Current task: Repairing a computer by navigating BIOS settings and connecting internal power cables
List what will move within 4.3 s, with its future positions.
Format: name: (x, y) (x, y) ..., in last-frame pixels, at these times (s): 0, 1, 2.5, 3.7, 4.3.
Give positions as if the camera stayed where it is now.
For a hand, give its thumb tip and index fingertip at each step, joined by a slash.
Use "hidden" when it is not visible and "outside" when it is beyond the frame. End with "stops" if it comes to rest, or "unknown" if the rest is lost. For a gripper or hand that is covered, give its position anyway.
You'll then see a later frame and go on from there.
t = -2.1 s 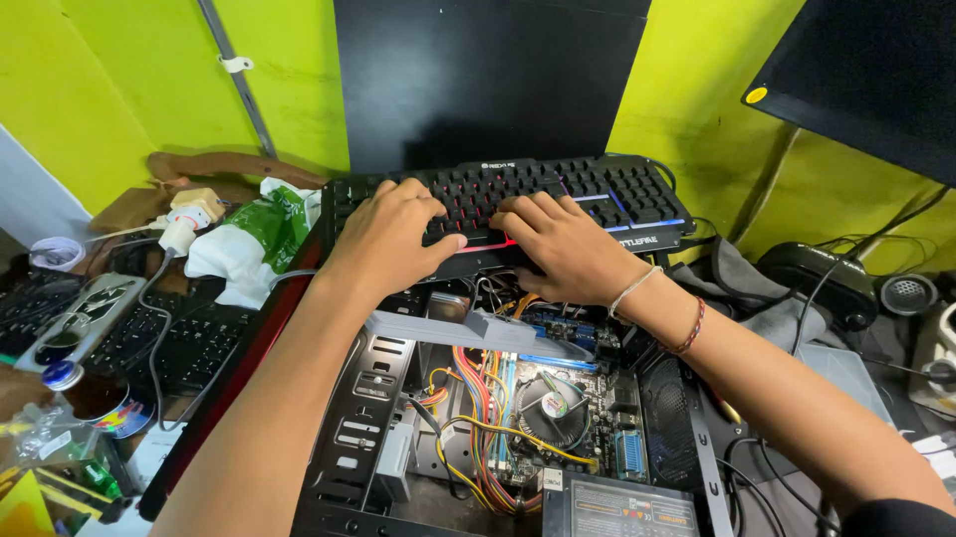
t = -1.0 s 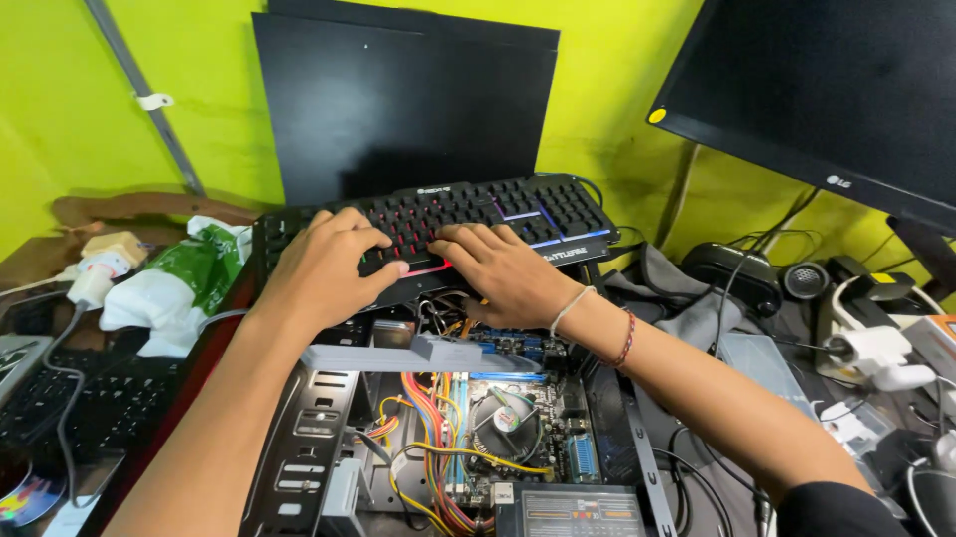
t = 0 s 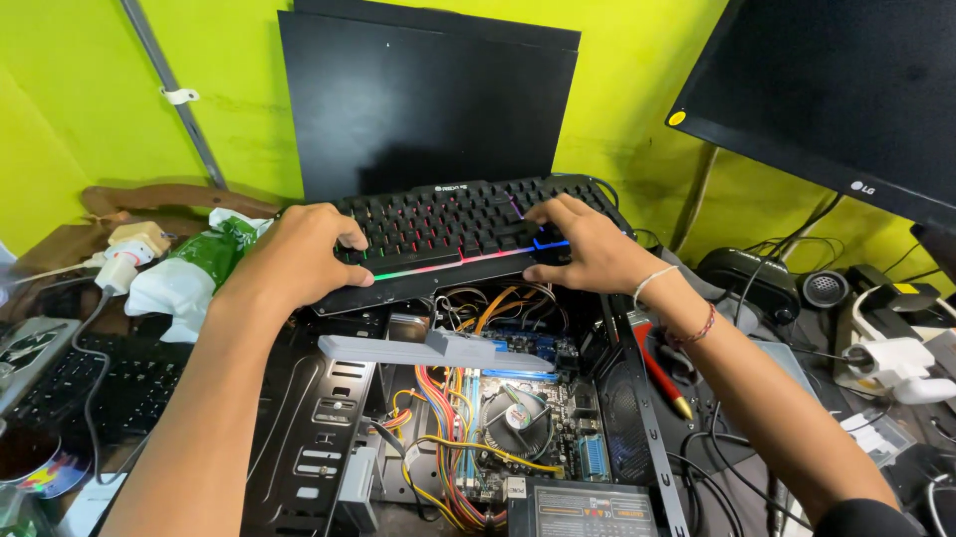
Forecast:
left hand: (362, 277)/(359, 247) (370, 280)/(360, 249) (422, 277)/(388, 215) (444, 291)/(425, 237) (436, 280)/(398, 218)
right hand: (527, 276)/(529, 218) (534, 275)/(533, 225) (553, 281)/(560, 237) (524, 285)/(530, 228) (437, 260)/(439, 207)

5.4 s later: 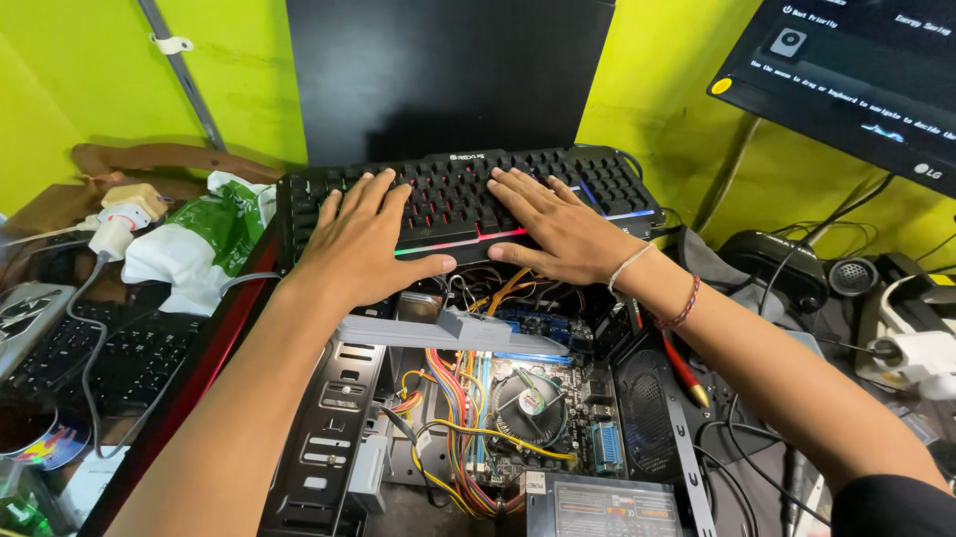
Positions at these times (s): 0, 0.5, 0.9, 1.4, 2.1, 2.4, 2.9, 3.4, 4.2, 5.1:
gray LED light bar: (465, 334) (465, 334) (465, 334) (465, 334) (465, 334) (465, 334) (465, 334) (465, 334) (477, 339) (487, 324)
left hand: (450, 263)/(406, 191) (451, 263)/(405, 191) (450, 264)/(406, 190) (450, 264)/(406, 190) (453, 264)/(406, 190) (452, 262)/(407, 190) (385, 206)/(310, 172) (379, 209)/(311, 174) (474, 244)/(451, 198) (472, 389)/(455, 327)
right hand: (490, 252)/(492, 186) (495, 241)/(511, 176) (487, 237)/(498, 164) (489, 237)/(491, 178) (500, 272)/(502, 199) (519, 296)/(518, 212) (521, 299)/(518, 215) (520, 299)/(518, 214) (503, 380)/(498, 314) (621, 373)/(618, 366)

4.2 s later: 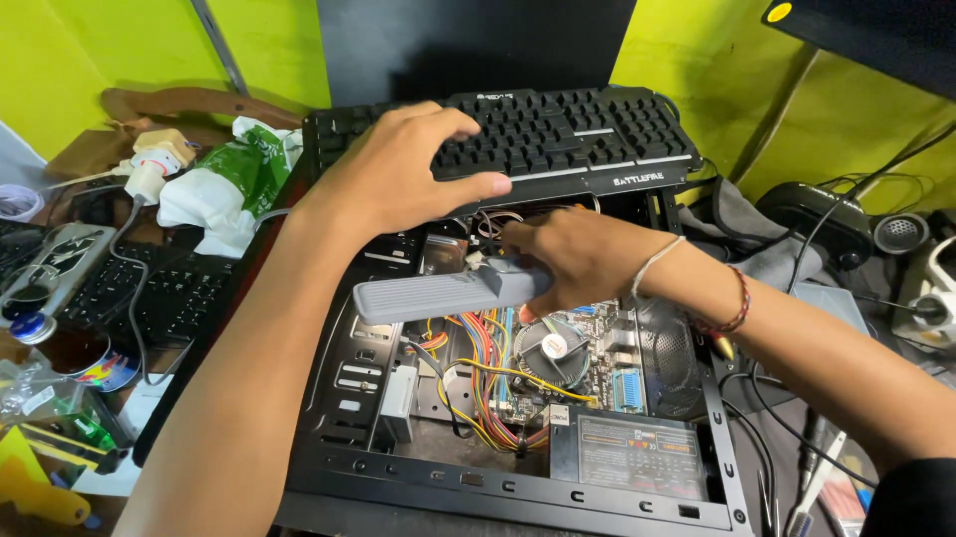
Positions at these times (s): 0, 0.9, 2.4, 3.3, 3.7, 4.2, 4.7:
gray LED light bar: (500, 283) (511, 265) (497, 247) stops
left hand: (501, 182)/(477, 136) (496, 329)/(479, 269) (495, 302)/(468, 252) (486, 305)/(466, 245) (483, 309)/(457, 252) (481, 309)/(472, 247) (481, 311)/(471, 248)
right hand: (526, 324)/(522, 259) (650, 312)/(646, 307) (609, 358)/(553, 347) (590, 384)/(528, 403) (588, 372)/(515, 415) (581, 378)/(516, 417) (580, 383)/(518, 419)

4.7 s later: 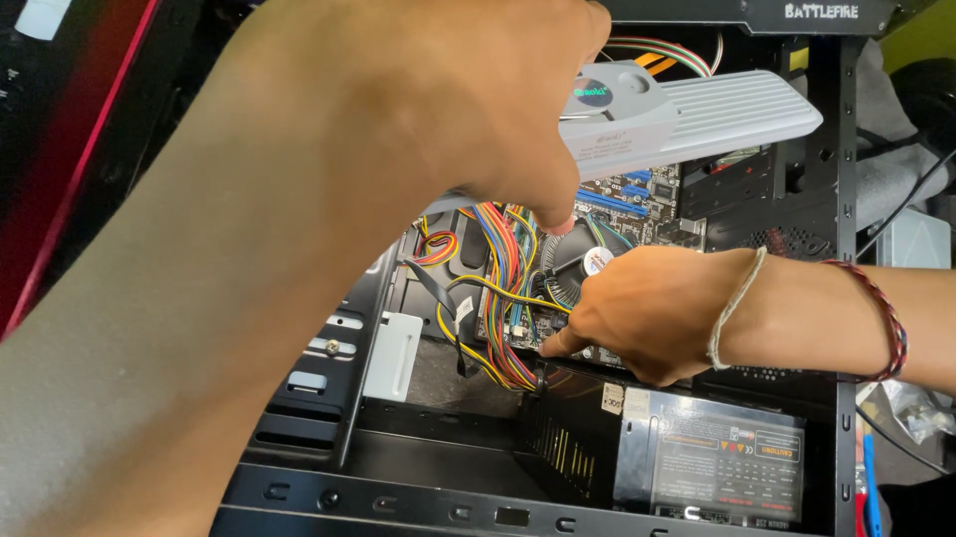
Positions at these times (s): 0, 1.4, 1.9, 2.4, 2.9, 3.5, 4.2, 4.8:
gray LED light bar: (600, 125) (605, 128) (623, 133) (661, 160) (669, 151) (684, 162) (734, 138) (717, 173)
left hand: (547, 236)/(536, 106) (560, 245)/(539, 115) (591, 244)/(555, 124) (645, 281)/(643, 172) (649, 269)/(650, 149) (656, 278)/(656, 186) (700, 265)/(726, 133) (690, 275)/(761, 107)
right hand: (640, 330)/(538, 350) (609, 345)/(549, 346) (621, 330)/(531, 344) (853, 411)/(755, 324) outside outside outside (879, 234)/outside

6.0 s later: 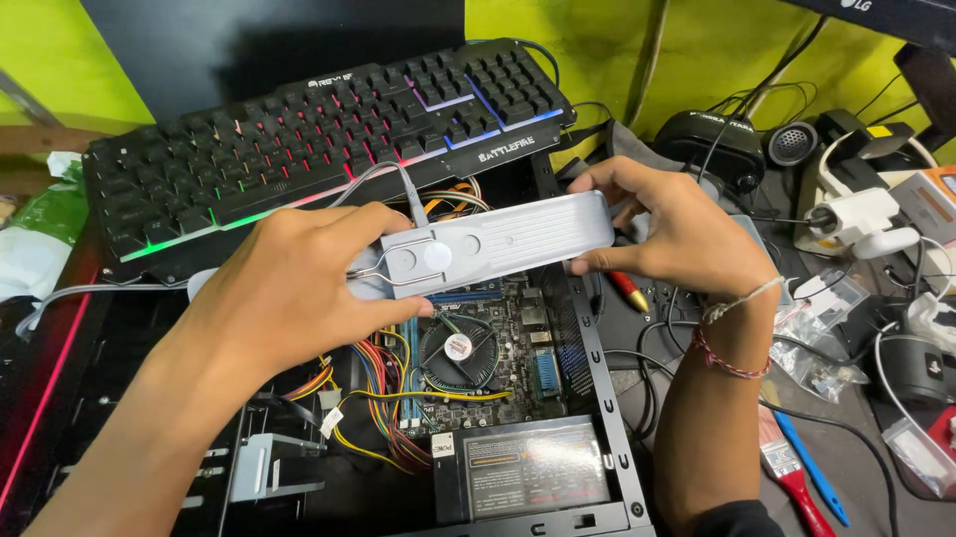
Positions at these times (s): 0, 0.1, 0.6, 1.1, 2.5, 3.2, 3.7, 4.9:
gray LED light bar: (430, 260) (429, 258) (428, 258) (419, 276) (414, 286) (406, 325) stops
left hand: (414, 314)/(405, 230) (412, 311)/(403, 233) (410, 314)/(404, 236) (410, 338)/(394, 266) (395, 348)/(371, 285) (418, 335)/(368, 246) (307, 232)/(314, 248) (324, 239)/(320, 200)
right hand: (575, 273)/(573, 201) (575, 274)/(575, 202) (577, 277)/(574, 201) (576, 292)/(565, 224) (563, 305)/(549, 237) (557, 311)/(534, 250) (526, 246)/(514, 239) (561, 226)/(552, 218)

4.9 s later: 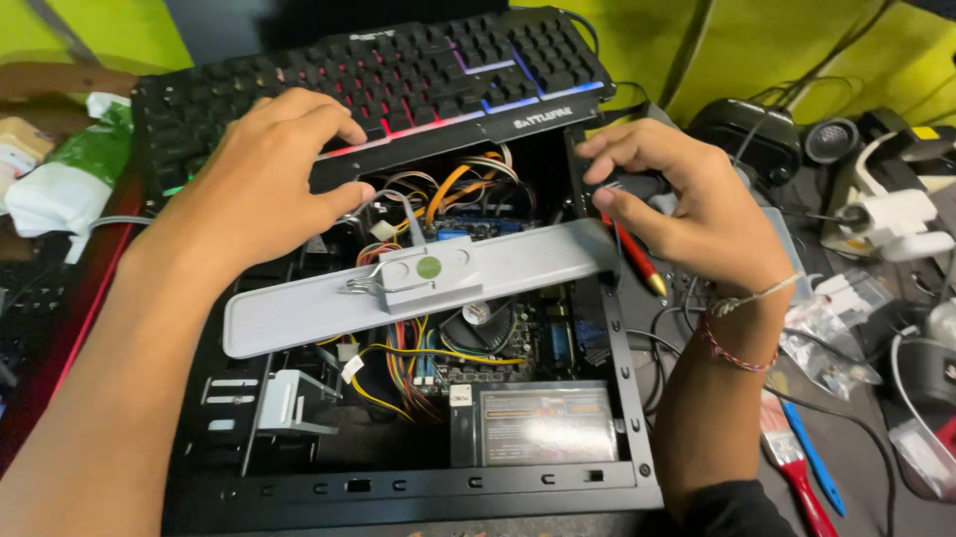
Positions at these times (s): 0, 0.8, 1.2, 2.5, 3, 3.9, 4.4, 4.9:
black power cord plug: hidden hidden hidden (655, 411) (658, 413) (653, 414) (664, 422) (685, 462)
left hand: (362, 191)/(360, 151) (725, 505)/(731, 457) (674, 500)/(650, 468) (620, 508)/(603, 487) (623, 505)/(604, 484) (625, 504)/(611, 483) (626, 501)/(610, 479) (704, 532)/(669, 480)
right hand: (600, 193)/(592, 183) (633, 432)/(632, 414) (615, 433)/(632, 435) (603, 423)/(642, 426) (610, 424)/(640, 430) (612, 427)/(641, 430) (621, 433)/(665, 420) (641, 391)/(682, 401)

